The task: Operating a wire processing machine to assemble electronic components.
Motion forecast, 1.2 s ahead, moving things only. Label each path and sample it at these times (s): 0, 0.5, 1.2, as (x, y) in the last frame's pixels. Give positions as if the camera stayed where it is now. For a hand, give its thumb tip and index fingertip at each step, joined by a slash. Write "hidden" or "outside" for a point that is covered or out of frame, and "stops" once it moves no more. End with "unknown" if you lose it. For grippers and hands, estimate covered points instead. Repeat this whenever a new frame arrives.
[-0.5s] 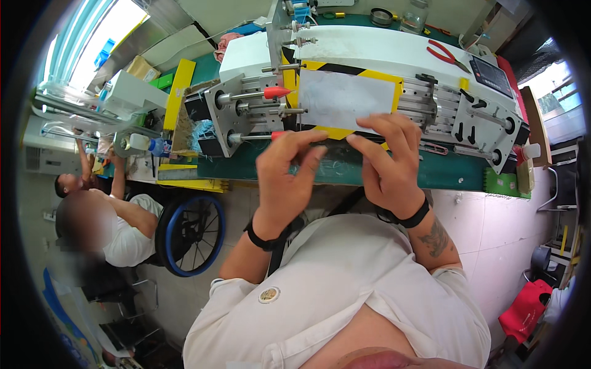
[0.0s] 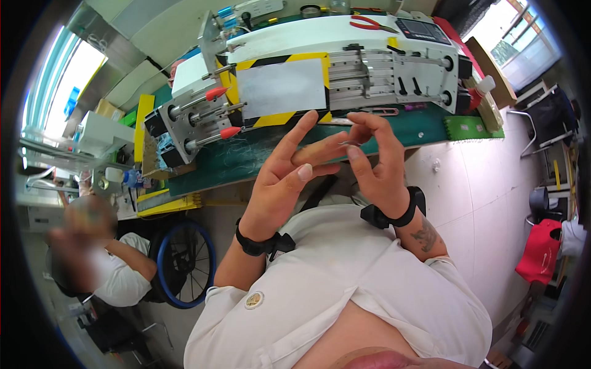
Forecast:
small thin wire scrap: (348, 144) (354, 178) hidden
left hand: (311, 167)/(309, 114) (326, 180)/(318, 123) (310, 190)/(322, 175)
right hand: (351, 148)/(352, 119) (364, 174)/(369, 176) (496, 174)/(505, 156)

